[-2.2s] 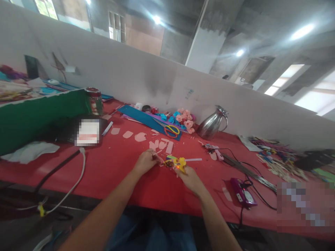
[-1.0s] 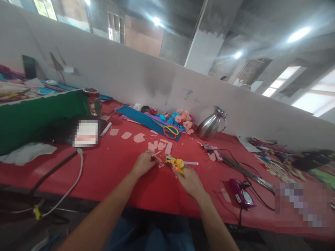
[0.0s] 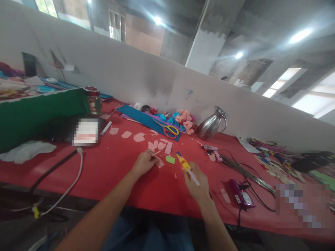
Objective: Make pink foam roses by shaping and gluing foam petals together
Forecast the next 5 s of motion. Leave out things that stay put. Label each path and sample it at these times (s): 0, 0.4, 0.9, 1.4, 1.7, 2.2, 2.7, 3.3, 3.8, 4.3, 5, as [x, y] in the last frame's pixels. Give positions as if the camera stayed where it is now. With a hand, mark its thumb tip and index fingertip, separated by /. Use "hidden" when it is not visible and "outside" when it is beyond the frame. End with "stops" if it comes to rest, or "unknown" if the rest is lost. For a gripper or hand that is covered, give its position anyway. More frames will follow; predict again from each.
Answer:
yellow hot glue gun: [185, 165] [175, 173] [190, 166] [193, 168] [199, 163] [179, 162] [176, 162] [179, 162] [178, 160] [194, 155] [197, 159]
left hand: [155, 159]/[155, 161] [155, 159]/[154, 162] [155, 159]/[158, 157] [154, 155]/[157, 154] [154, 155]/[156, 154] [155, 159]/[157, 159] [155, 160]/[157, 161] [156, 160]/[157, 161] [155, 159]/[156, 161] [153, 157]/[155, 156] [155, 154]/[156, 156]
right hand: [185, 169]/[185, 167] [184, 175]/[179, 170] [186, 170]/[185, 172] [190, 165]/[188, 169] [194, 163]/[196, 169] [174, 166]/[176, 175] [172, 167]/[175, 174] [175, 165]/[179, 172] [173, 164]/[176, 172] [198, 161]/[197, 154] [156, 157]/[157, 158]

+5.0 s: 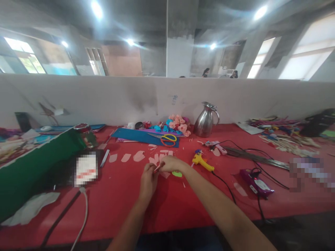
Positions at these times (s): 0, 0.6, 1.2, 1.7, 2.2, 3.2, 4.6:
wire stem with pink bud: [157, 169] [150, 159] [164, 157] [164, 157] [164, 159] [164, 159] [167, 163]
pink foam strip: [164, 174] [163, 155] [171, 153] [168, 153] [166, 154] [167, 155] [168, 157]
left hand: [157, 169]/[159, 171] [152, 162]/[155, 159] [165, 157]/[164, 154] [166, 159]/[164, 156] [167, 160]/[164, 158] [166, 160]/[164, 158] [168, 162]/[168, 162]
right hand: [160, 172]/[161, 173] [164, 155]/[163, 153] [173, 147]/[175, 148] [171, 149]/[171, 150] [169, 151]/[170, 152] [170, 153]/[171, 153] [168, 157]/[167, 153]

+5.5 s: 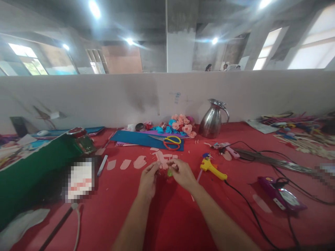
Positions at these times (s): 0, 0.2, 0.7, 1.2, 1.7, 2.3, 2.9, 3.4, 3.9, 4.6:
wire stem with pink bud: [159, 163] [158, 163] [159, 164] [159, 165] [160, 165] [160, 166] [167, 170] [164, 168] [161, 167] [161, 167]
pink foam strip: [161, 160] [158, 157] [158, 156] [158, 157] [158, 157] [158, 160] [167, 166] [165, 163] [163, 163] [162, 165]
green foam leaf piece: [170, 173] [169, 172] [166, 169] [164, 167] [163, 167] [164, 176] stops
left hand: [161, 164]/[161, 164] [158, 162]/[157, 163] [158, 163]/[157, 165] [160, 164]/[159, 164] [161, 164]/[160, 164] [162, 165]/[160, 166] [169, 173]/[168, 173] [168, 170]/[166, 171] [164, 167]/[164, 169] [164, 167]/[164, 170]
right hand: [169, 169]/[165, 167] [170, 173]/[166, 172] [168, 168]/[165, 166] [166, 170]/[163, 174] [165, 171]/[161, 174] [163, 174]/[161, 177] [171, 161]/[169, 167] [171, 163]/[170, 166] [165, 173]/[164, 177] [163, 174]/[163, 177]

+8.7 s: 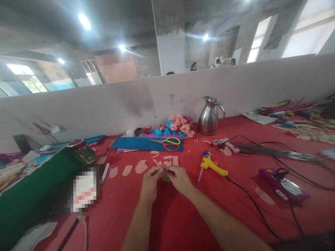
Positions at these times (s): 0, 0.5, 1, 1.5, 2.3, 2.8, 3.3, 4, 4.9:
wire stem with pink bud: [161, 167] [149, 165] [159, 167] [165, 170] [166, 167] [165, 168] [141, 162] [138, 164] [153, 163]
green foam leaf piece: [166, 178] [166, 178] [166, 178] [166, 178] [166, 178] [166, 178] [169, 177] [172, 175] [173, 167]
left hand: [163, 169]/[163, 168] [154, 165]/[153, 165] [163, 169]/[163, 167] [167, 172]/[168, 170] [168, 172]/[166, 170] [166, 170]/[165, 169] [145, 164]/[147, 168] [143, 165]/[144, 168] [156, 165]/[157, 167]
right hand: [166, 172]/[163, 177] [175, 169]/[169, 168] [166, 173]/[163, 175] [168, 172]/[164, 174] [171, 164]/[170, 165] [175, 162]/[173, 163] [170, 178]/[169, 177] [174, 175]/[173, 172] [177, 167]/[175, 167]

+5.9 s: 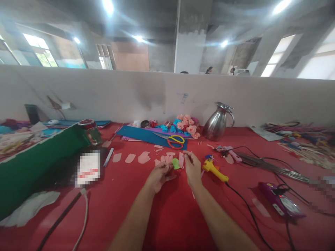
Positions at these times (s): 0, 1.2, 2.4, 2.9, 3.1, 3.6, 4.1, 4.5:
wire stem with pink bud: [167, 163] [167, 157] [128, 152] [133, 153] [131, 153] [133, 152] [140, 153] [170, 160]
green foam leaf piece: [176, 164] [214, 185] stops
pink foam petal: [144, 158] [144, 158] [141, 160] [142, 160] [141, 159] [143, 160] [157, 164] [179, 171]
left hand: [171, 166]/[166, 168] [170, 162]/[169, 163] [131, 156]/[132, 156] [134, 156]/[135, 158] [133, 156]/[134, 158] [135, 156]/[136, 159] [149, 158]/[148, 157] [180, 168]/[177, 169]

